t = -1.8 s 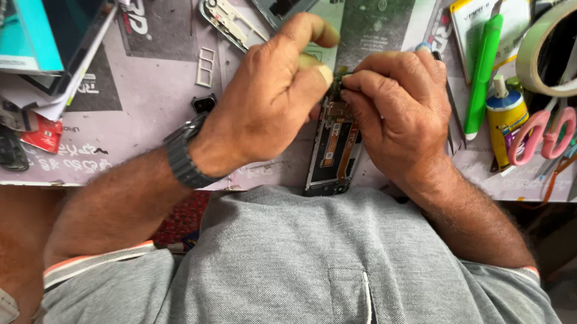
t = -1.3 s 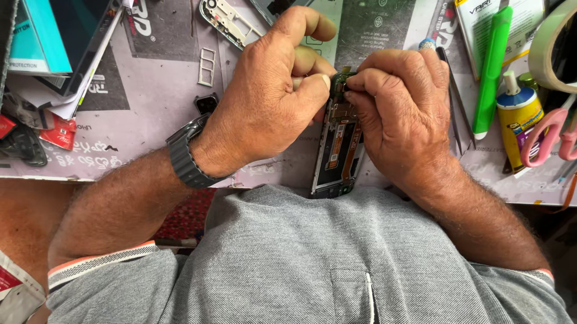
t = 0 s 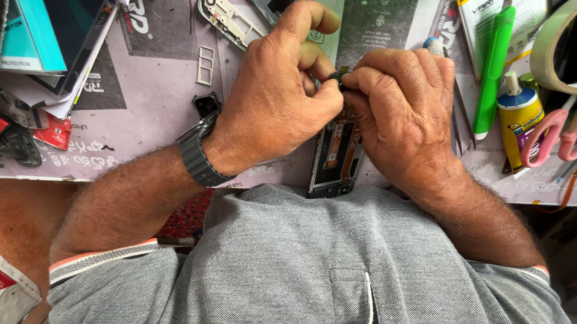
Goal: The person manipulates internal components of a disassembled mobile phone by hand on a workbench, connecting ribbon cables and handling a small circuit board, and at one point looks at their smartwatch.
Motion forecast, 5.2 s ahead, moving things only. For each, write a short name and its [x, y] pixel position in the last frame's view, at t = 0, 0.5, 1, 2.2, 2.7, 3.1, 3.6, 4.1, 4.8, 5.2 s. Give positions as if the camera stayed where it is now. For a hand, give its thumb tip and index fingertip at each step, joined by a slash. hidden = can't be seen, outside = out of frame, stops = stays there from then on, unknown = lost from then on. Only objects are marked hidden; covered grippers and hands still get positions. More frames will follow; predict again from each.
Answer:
small green circuit board: [341, 81] [365, 90] [371, 96] [361, 97] [361, 98] [351, 92] [354, 89] [351, 90] stops
left hand: [332, 79]/[335, 25] [344, 92]/[342, 27] [347, 98]/[348, 33] [340, 96]/[349, 36] [340, 96]/[352, 36] [340, 91]/[347, 30] [337, 90]/[342, 33] [332, 87]/[344, 32] [341, 93]/[344, 36] [337, 92]/[345, 38]
right hand: [344, 92]/[355, 79] [356, 104]/[369, 70] [353, 111]/[366, 87] [357, 106]/[362, 97] [358, 106]/[366, 95] [353, 99]/[362, 90] [354, 95]/[370, 83] [353, 97]/[367, 84] [345, 99]/[360, 84] [343, 102]/[358, 84]

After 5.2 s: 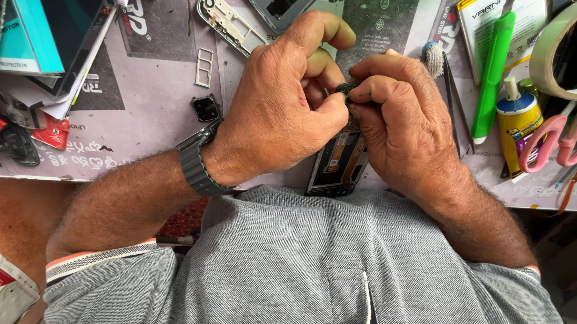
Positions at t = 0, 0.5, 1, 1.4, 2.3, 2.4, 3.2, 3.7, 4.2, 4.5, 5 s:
left hand: [337, 95]/[346, 41] [336, 92]/[351, 45] [329, 84]/[340, 40] [332, 93]/[344, 36] [339, 90]/[345, 32] [340, 88]/[344, 31] [337, 84]/[344, 35] [338, 85]/[343, 35] [338, 82]/[343, 39] [336, 85]/[340, 38] [335, 80]/[340, 34]
right hand: [343, 105]/[358, 88] [343, 105]/[356, 89] [350, 103]/[363, 89] [347, 104]/[361, 91] [348, 107]/[364, 86] [348, 106]/[363, 82] [351, 102]/[357, 90] [350, 101]/[356, 88] [349, 95]/[354, 84] stops

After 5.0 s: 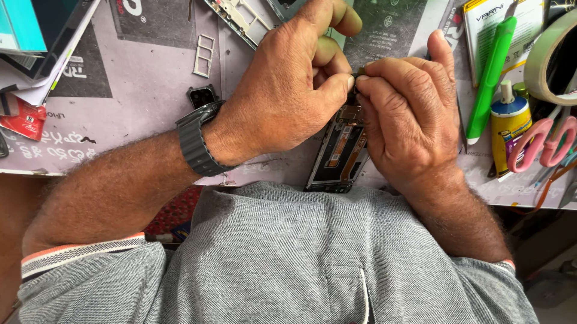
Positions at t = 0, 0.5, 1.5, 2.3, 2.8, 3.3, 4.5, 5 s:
small green circuit board: [356, 83] [354, 84] [357, 87] [355, 82] [348, 81] stops
left hand: [345, 72]/[355, 25] [342, 73]/[353, 27] [341, 69]/[350, 33] [338, 73]/[346, 68] [333, 59]/[338, 38] [334, 62]/[341, 36] [332, 63]/[337, 37] [340, 76]/[340, 34]
right hand: [361, 90]/[366, 81] [361, 92]/[361, 79] [360, 91]/[372, 89] [359, 82]/[376, 73] [362, 91]/[390, 66] [355, 88]/[374, 76] [350, 87]/[368, 84] [345, 87]/[366, 81]

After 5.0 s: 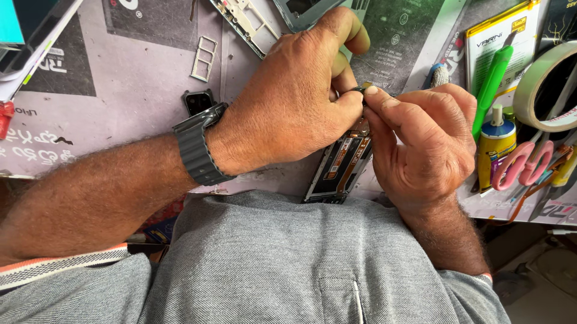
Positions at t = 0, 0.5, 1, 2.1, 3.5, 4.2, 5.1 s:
left hand: [353, 90]/[358, 49] [350, 77]/[358, 43] [351, 81]/[362, 39] [348, 83]/[359, 38] [356, 90]/[360, 40] [357, 90]/[365, 41] [344, 72]/[359, 32]

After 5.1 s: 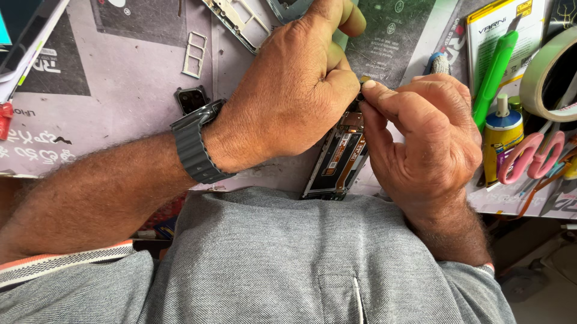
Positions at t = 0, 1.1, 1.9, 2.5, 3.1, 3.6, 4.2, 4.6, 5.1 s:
left hand: [340, 64]/[355, 20] [340, 67]/[354, 27] [341, 66]/[356, 24] [342, 65]/[354, 27] [355, 78]/[357, 26] [355, 80]/[358, 23] [352, 76]/[358, 29] stops

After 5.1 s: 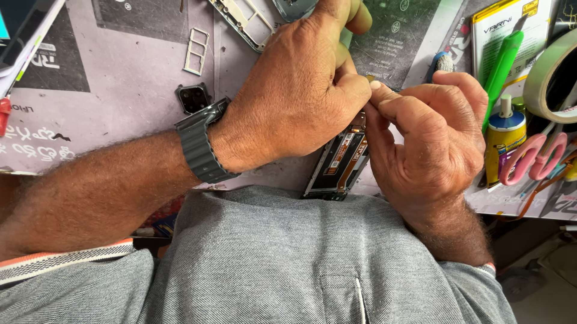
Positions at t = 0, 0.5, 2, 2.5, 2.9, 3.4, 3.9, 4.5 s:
left hand: [352, 71]/[360, 19] [357, 76]/[362, 22] [348, 68]/[358, 22] [360, 82]/[362, 26] [361, 79]/[364, 28] [362, 80]/[363, 31] [349, 69]/[359, 25] [361, 80]/[361, 28]

